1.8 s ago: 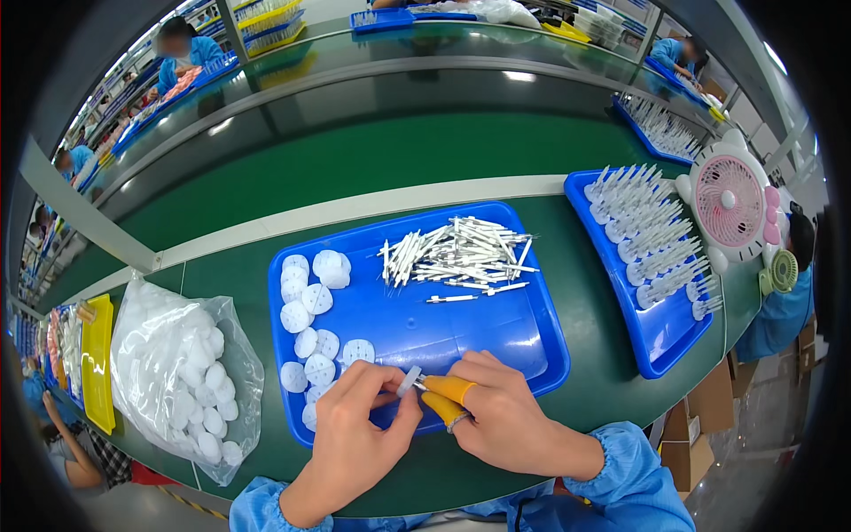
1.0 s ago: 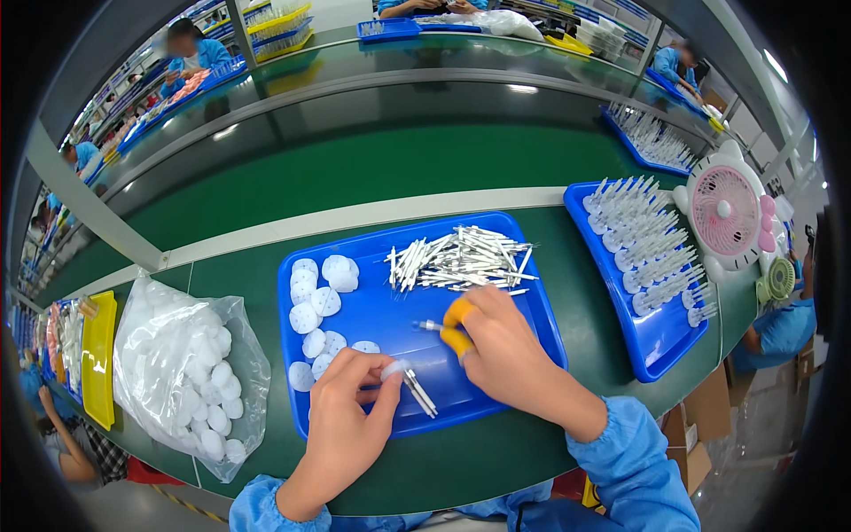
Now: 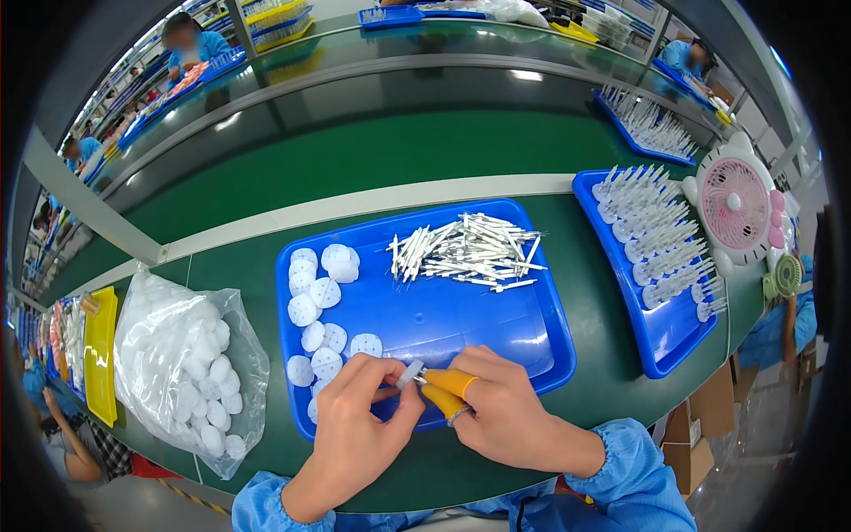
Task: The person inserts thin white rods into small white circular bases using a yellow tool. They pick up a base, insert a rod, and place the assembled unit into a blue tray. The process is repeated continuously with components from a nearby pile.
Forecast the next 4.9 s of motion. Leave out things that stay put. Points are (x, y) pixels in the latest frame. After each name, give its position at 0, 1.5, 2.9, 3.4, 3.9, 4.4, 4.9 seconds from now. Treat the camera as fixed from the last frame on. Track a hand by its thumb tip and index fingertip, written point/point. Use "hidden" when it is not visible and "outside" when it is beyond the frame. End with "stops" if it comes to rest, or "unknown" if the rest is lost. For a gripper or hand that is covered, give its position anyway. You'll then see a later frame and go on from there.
white round base: (410, 374) (412, 370) (416, 375) (417, 374) (427, 381) (423, 380) (432, 387)
thin white rod: (423, 380) (439, 391) hidden hidden hidden hidden hidden
left hand: (414, 385)/(403, 376) (412, 384)/(403, 372) (423, 400)/(409, 348) (431, 399)/(408, 343) (431, 407)/(417, 349) (428, 404)/(414, 346) (441, 409)/(425, 351)
right hand: (454, 413)/(438, 390) (475, 402)/(458, 381) (474, 414)/(440, 378) (481, 420)/(444, 385) (483, 410)/(447, 370) (487, 413)/(462, 382) (484, 412)/(457, 388)

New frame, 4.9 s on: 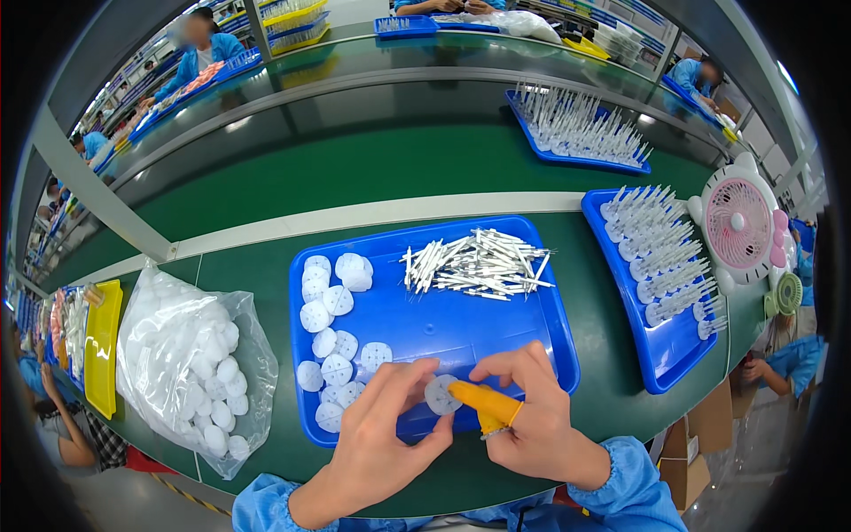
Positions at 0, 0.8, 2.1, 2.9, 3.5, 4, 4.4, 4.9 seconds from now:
white round base: (443, 395) (439, 389) (688, 334) (705, 329) stops
white round base: (376, 355) (376, 355) (385, 355) (387, 366) (372, 354) (392, 361) (417, 378) (415, 378)
left hand: (448, 418)/(436, 361) (445, 416)/(431, 358) (372, 370)/(361, 342) (376, 363)/(385, 351) (378, 355)/(374, 334) (391, 366)/(388, 351) (414, 387)/(416, 369) (413, 386)/(409, 371)
right hand: (490, 422)/(464, 397) (483, 434)/(447, 410) (702, 339)/(703, 327) (547, 350)/(547, 326) (425, 326)/(424, 315) (469, 402)/(446, 379) (460, 413)/(434, 388) (468, 408)/(441, 385)

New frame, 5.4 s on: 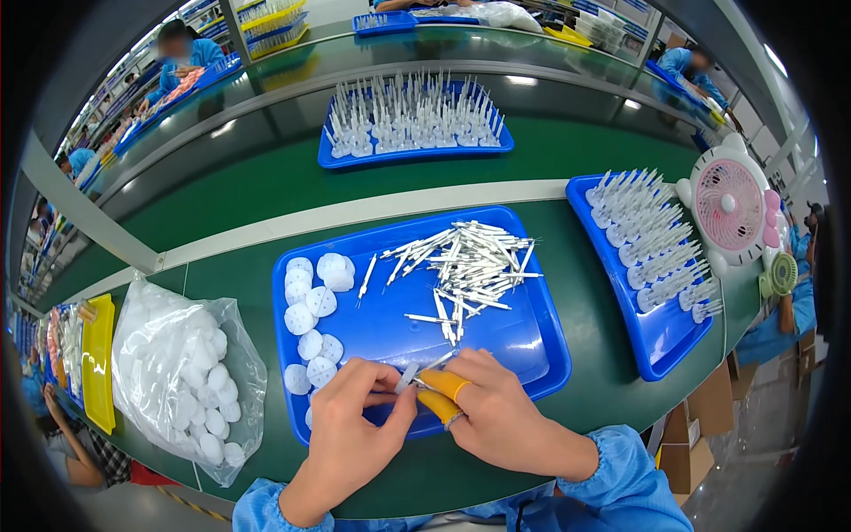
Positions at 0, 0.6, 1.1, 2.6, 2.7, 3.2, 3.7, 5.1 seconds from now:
white round base: (407, 378) (408, 384) (374, 360) (407, 379) (408, 378) (403, 374) (372, 361) (406, 379)
thin white rod: (420, 384) (420, 390) (401, 381) hidden hidden hidden (402, 388) hidden
thin white rod: hidden hidden (437, 380) (422, 384) (421, 383) (414, 380) (406, 383) hidden
left hand: (408, 389)/(397, 382) (410, 397)/(402, 384) (367, 370)/(366, 360) (410, 392)/(400, 381) (411, 393)/(399, 382) (403, 391)/(398, 377) (370, 370)/(366, 358) (408, 398)/(401, 385)
right hand: (446, 410)/(422, 382) (451, 416)/(425, 389) (481, 387)/(462, 372) (458, 412)/(430, 382) (453, 415)/(427, 384) (446, 401)/(424, 382) (465, 390)/(451, 371) (440, 410)/(413, 387)

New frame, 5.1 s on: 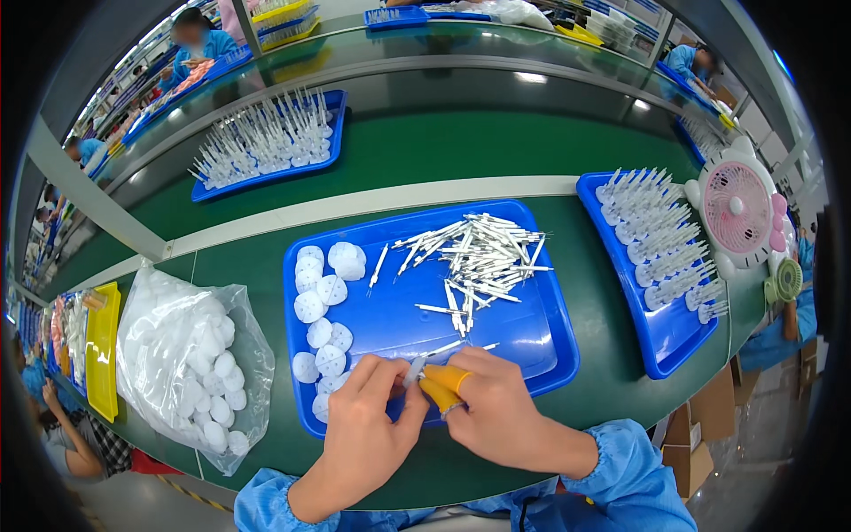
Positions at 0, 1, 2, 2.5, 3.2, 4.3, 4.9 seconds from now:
white round base: (415, 370) (412, 368) (420, 366) (419, 370) (427, 376) (435, 382) (433, 380)
left hand: (416, 388)/(410, 375) (412, 383)/(403, 367) (426, 389)/(410, 352) (418, 395)/(409, 343) (427, 404)/(417, 348) (441, 406)/(426, 354) (443, 406)/(424, 351)
right hand: (448, 401)/(422, 377) (481, 395)/(443, 369) (469, 408)/(439, 369) (482, 415)/(448, 381) (479, 414)/(445, 380) (480, 414)/(455, 393) (482, 414)/(452, 389)

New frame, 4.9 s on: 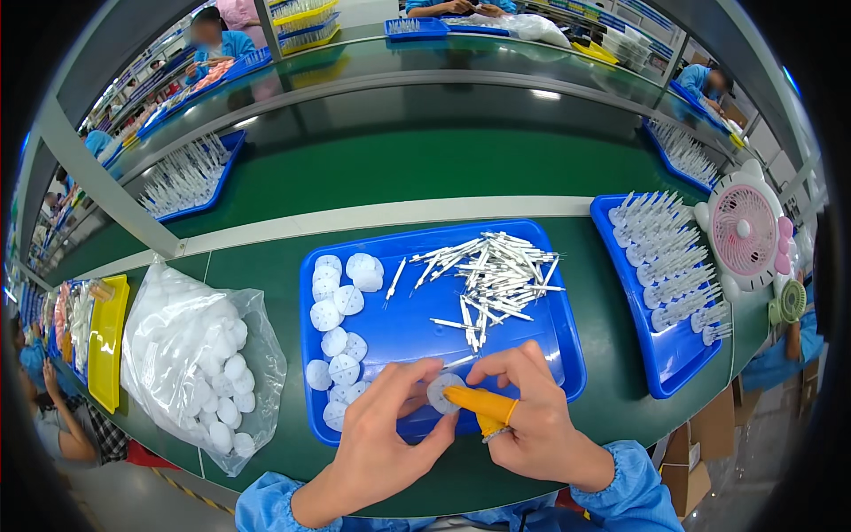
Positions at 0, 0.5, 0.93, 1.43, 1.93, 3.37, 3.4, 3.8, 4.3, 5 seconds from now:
white round base: (445, 392) (446, 392) (446, 393) (447, 393) (455, 408) hidden hidden hidden hidden hidden
white round base: hidden hidden hidden hidden hidden (365, 402) (365, 402) (391, 388) (403, 399) (421, 383)
thin white rod: (460, 360) (460, 360) (460, 360) (460, 360) hidden (439, 369) (437, 370) (446, 389) stops
left hand: (454, 418)/(438, 364) (451, 418)/(438, 362) (453, 420)/(442, 366) (452, 418)/(441, 365) (460, 441)/(448, 368) (356, 381)/(350, 359) (355, 382)/(350, 361) (379, 393)/(383, 363) (401, 409)/(402, 394) (423, 393)/(417, 375)
right hand: (491, 427)/(464, 401) (487, 434)/(461, 405) (484, 433)/(454, 405) (487, 433)/(464, 413) (482, 426)/(473, 394) (465, 385)/(456, 367) (464, 382)/(456, 365) (471, 415)/(447, 379) (470, 410)/(445, 381) (477, 426)/(459, 392)

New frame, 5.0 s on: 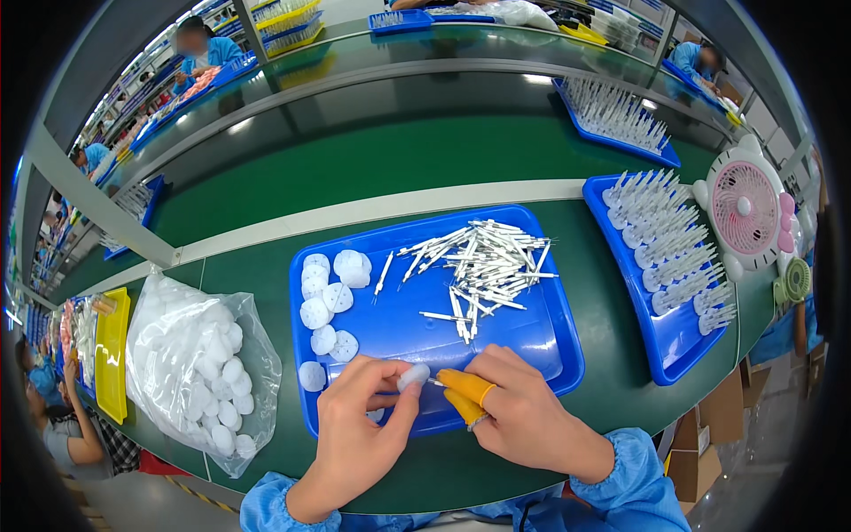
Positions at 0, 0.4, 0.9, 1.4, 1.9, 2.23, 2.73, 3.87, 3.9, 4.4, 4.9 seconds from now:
white round base: (414, 378) (415, 376) (414, 376) (414, 380) (419, 385) (419, 385) (394, 367) (419, 384) (419, 384) (406, 371) (412, 378)
thin white rod: (439, 383) (440, 381) (441, 381) (438, 386) (432, 393) (430, 390) (426, 387) hidden hidden (439, 385) (442, 405)
thin white rod: hidden hidden hidden hidden hidden hidden (439, 353) (432, 390) (432, 390) (441, 382) (446, 398)
left hand: (416, 387)/(409, 369) (418, 386)/(403, 380) (416, 392)/(404, 382) (407, 391)/(398, 379) (421, 398)/(412, 387) (421, 402)/(414, 385) (395, 376)/(394, 364) (424, 395)/(412, 384) (423, 396)/(412, 385) (404, 383)/(403, 371) (413, 387)/(409, 375)
right hand: (473, 420)/(452, 385) (470, 409)/(444, 378) (473, 417)/(451, 379) (474, 418)/(449, 384) (460, 415)/(437, 392) (451, 410)/(433, 388) (470, 371)/(450, 358) (463, 417)/(441, 393) (464, 417)/(441, 394) (499, 349)/(489, 335) (515, 371)/(502, 355)

